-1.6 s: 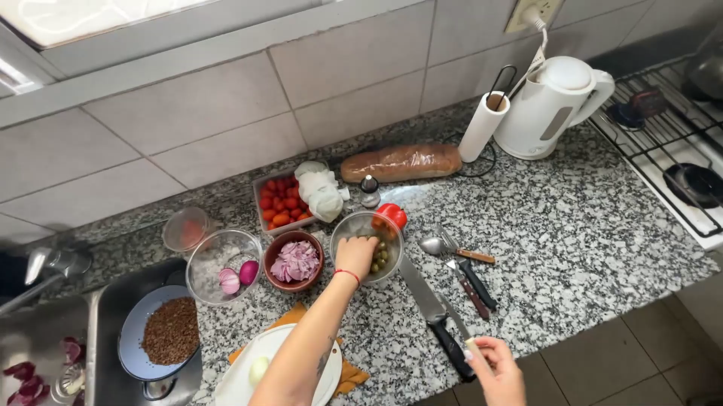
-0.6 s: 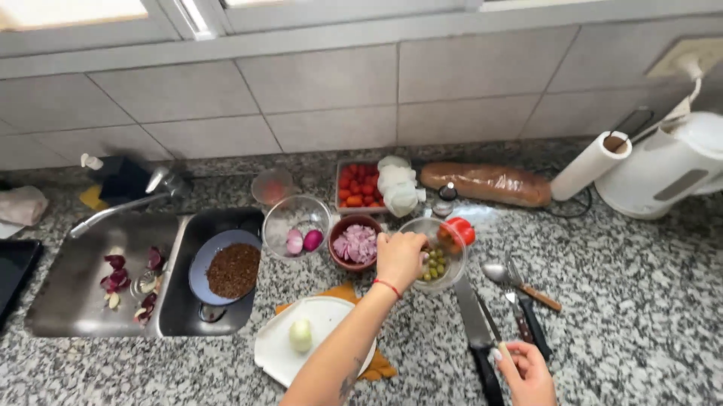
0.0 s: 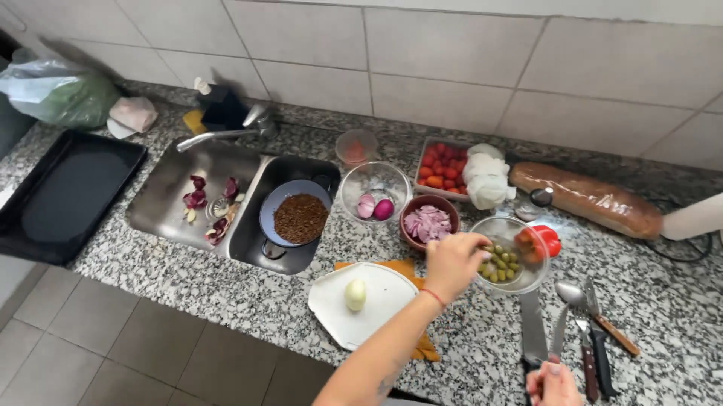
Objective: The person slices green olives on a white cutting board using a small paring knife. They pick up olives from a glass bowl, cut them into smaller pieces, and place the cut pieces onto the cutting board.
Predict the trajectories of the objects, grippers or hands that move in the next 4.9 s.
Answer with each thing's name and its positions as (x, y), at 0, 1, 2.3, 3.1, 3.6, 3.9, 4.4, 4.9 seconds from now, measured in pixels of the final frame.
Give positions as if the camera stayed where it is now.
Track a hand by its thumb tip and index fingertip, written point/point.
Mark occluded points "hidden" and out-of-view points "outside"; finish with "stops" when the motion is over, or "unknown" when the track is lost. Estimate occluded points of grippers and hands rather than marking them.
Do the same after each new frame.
small paring knife: (557, 342) hidden (319, 272) (316, 276) (330, 273) (330, 270) (349, 274) (346, 279)
peeled white onion: (355, 294) (347, 241) (328, 236) stops
green olive: hidden (276, 234) (308, 287) (316, 284) (318, 268) (313, 268) (319, 272) (322, 285)
green olive slice: hidden hidden hidden hidden (339, 285) (342, 284) (358, 286) (350, 292)
left hand: (488, 250)/(490, 244) (271, 236)/(277, 231) (298, 288)/(307, 282) (306, 284)/(317, 273) (314, 271)/(330, 262) (325, 277)/(332, 271) (336, 282)/(344, 277) (318, 290)/(325, 283)
right hand: (552, 365)/(539, 372) (344, 254)/(349, 234) (303, 293)/(325, 302) (311, 294)/(324, 308) (326, 290)/(333, 306) (333, 288)/(342, 306) (347, 296)/(357, 310) (331, 297)/(342, 314)

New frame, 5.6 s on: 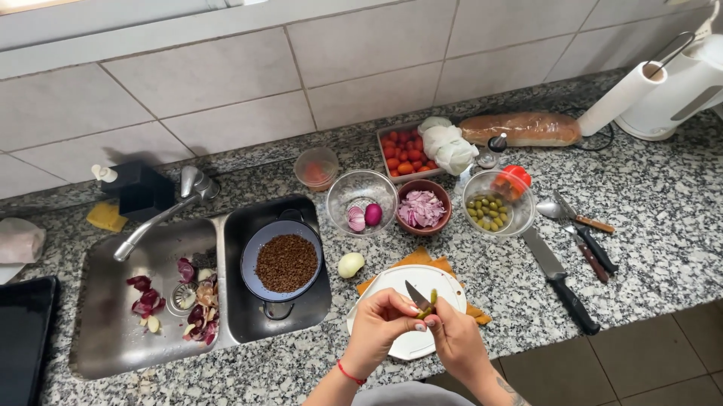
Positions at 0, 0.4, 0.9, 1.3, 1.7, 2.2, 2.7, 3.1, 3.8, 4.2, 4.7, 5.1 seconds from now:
small paring knife: (419, 299) (400, 305) (399, 313) (396, 316) (403, 301) (404, 297) (404, 307) (408, 307) (401, 311) stops
green olive: (423, 314) (405, 323) (403, 333) (401, 330) (404, 322) (402, 320) (409, 327) (411, 324) (410, 320) stops
green olive slice: (434, 297) (428, 288) (422, 278) stops
green olive slice: hidden hidden hidden hidden (413, 310) (412, 307) (414, 316) (393, 286) stops
left hand: (425, 324)/(410, 314) (401, 328)/(405, 313) (407, 335)/(400, 323) (406, 327)/(402, 320) (400, 325)/(406, 315) (395, 319)/(403, 314) (403, 328)/(409, 321) (405, 328)/(408, 321) (404, 326)/(406, 325) (402, 325)/(405, 319) (405, 324)/(405, 321) (405, 319)/(404, 322)
right hand: (429, 320)/(429, 320) (413, 322)/(414, 340) (413, 334)/(420, 346) (410, 329)/(408, 344) (413, 320)/(407, 327) (407, 324)/(409, 331) (414, 329)/(405, 332) (417, 326)/(426, 334) (415, 327)/(431, 333) (413, 328)/(428, 327) stops

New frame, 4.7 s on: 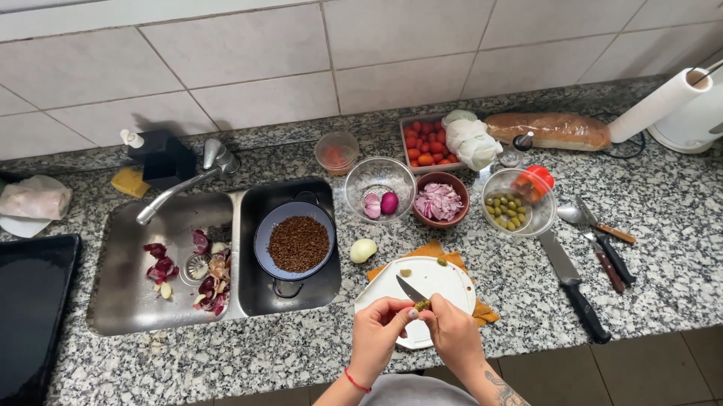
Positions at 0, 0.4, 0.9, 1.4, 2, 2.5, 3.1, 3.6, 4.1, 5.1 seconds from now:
small paring knife: (412, 292) (411, 295) (412, 291) (408, 310) (423, 304) (444, 258) (455, 282) (479, 260) (510, 197) (510, 181)
green olive: (420, 306) (420, 304) (417, 308) (413, 318) hidden hidden hidden hidden hidden hidden
green olive slice: (406, 272) (406, 272) (406, 272) (406, 272) (406, 272) (419, 295) stops
left hand: (415, 310)/(414, 307) (414, 305)/(413, 309) (417, 309)/(411, 305) (415, 317)/(408, 317) (391, 295)/(395, 293) (408, 303)/(415, 296) (413, 299)/(412, 294) (400, 288)/(403, 281) (416, 253)/(422, 248) (409, 270)/(414, 268)
right hand: (421, 316)/(435, 317) (422, 313)/(436, 316) (423, 312)/(422, 324) (417, 321)/(413, 336) (436, 293)/(432, 330) (443, 265)/(445, 261) (448, 297)/(447, 294) (473, 276)/(472, 273) (524, 218)/(526, 215) (523, 213)/(519, 196)

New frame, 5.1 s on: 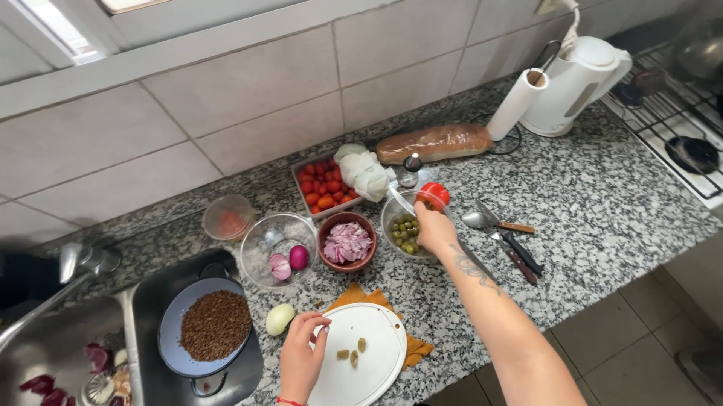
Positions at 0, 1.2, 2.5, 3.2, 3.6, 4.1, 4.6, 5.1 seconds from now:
small paring knife: (407, 205) (392, 238) (345, 347) (340, 346) (342, 348) (344, 348) (342, 345) (337, 350)
left hand: (324, 330)/(330, 325) (304, 345)/(310, 340) (343, 357)/(345, 345) (344, 363)/(348, 363) (345, 362)/(348, 367) (343, 361)/(348, 364) stops
right hand: (426, 233)/(419, 217) (417, 239)/(411, 243) (361, 358)/(361, 367) (356, 362)/(372, 358) (354, 357)/(379, 359) (353, 355)/(373, 368) (349, 367)/(369, 358) (350, 370)/(366, 363)

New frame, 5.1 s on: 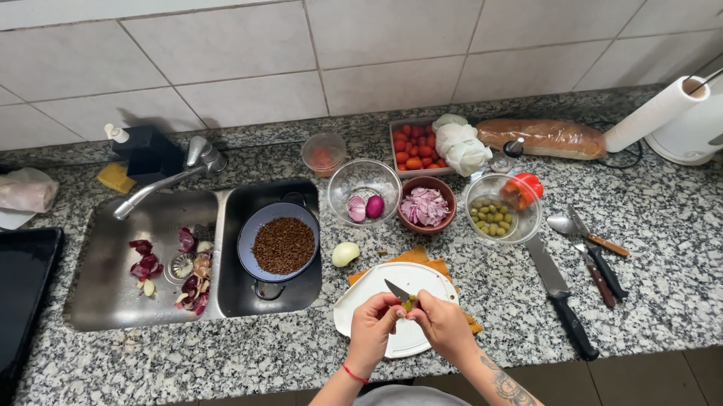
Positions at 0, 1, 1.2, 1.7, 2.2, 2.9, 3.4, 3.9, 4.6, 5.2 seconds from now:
green olive: (407, 304) (404, 309) (404, 309) (395, 310) (403, 306) (405, 312) (404, 310) (403, 310) (401, 311) (390, 308)
left hand: (404, 305)/(403, 306) (400, 310)/(404, 305) (401, 310)/(401, 309) (398, 305)/(393, 304) (396, 307)/(401, 306) (402, 313)/(404, 313) (402, 313)/(401, 315) (402, 316)/(399, 309) (400, 310)/(396, 305) (392, 309)/(386, 300)
right hand: (410, 313)/(423, 314) (404, 315)/(418, 317) (404, 313)/(417, 321) (404, 309)/(411, 326) (402, 312)/(415, 321) (405, 316)/(419, 319) (407, 314)/(418, 318) (404, 316)/(417, 321) (406, 310)/(413, 336) (410, 304)/(415, 334)

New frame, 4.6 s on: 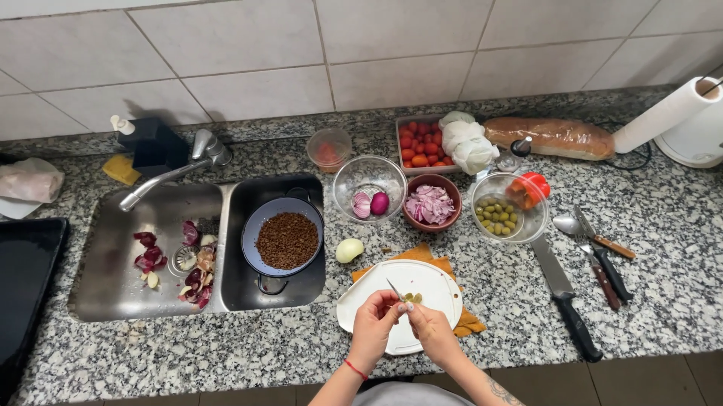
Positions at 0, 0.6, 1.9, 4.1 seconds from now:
left hand: (404, 304)/(400, 299) (397, 304)/(391, 294) (396, 303)/(391, 301) (311, 312)/(312, 302)
right hand: (410, 305)/(417, 331) (414, 299)/(418, 329) (402, 309)/(401, 330) (494, 289)/(493, 269)

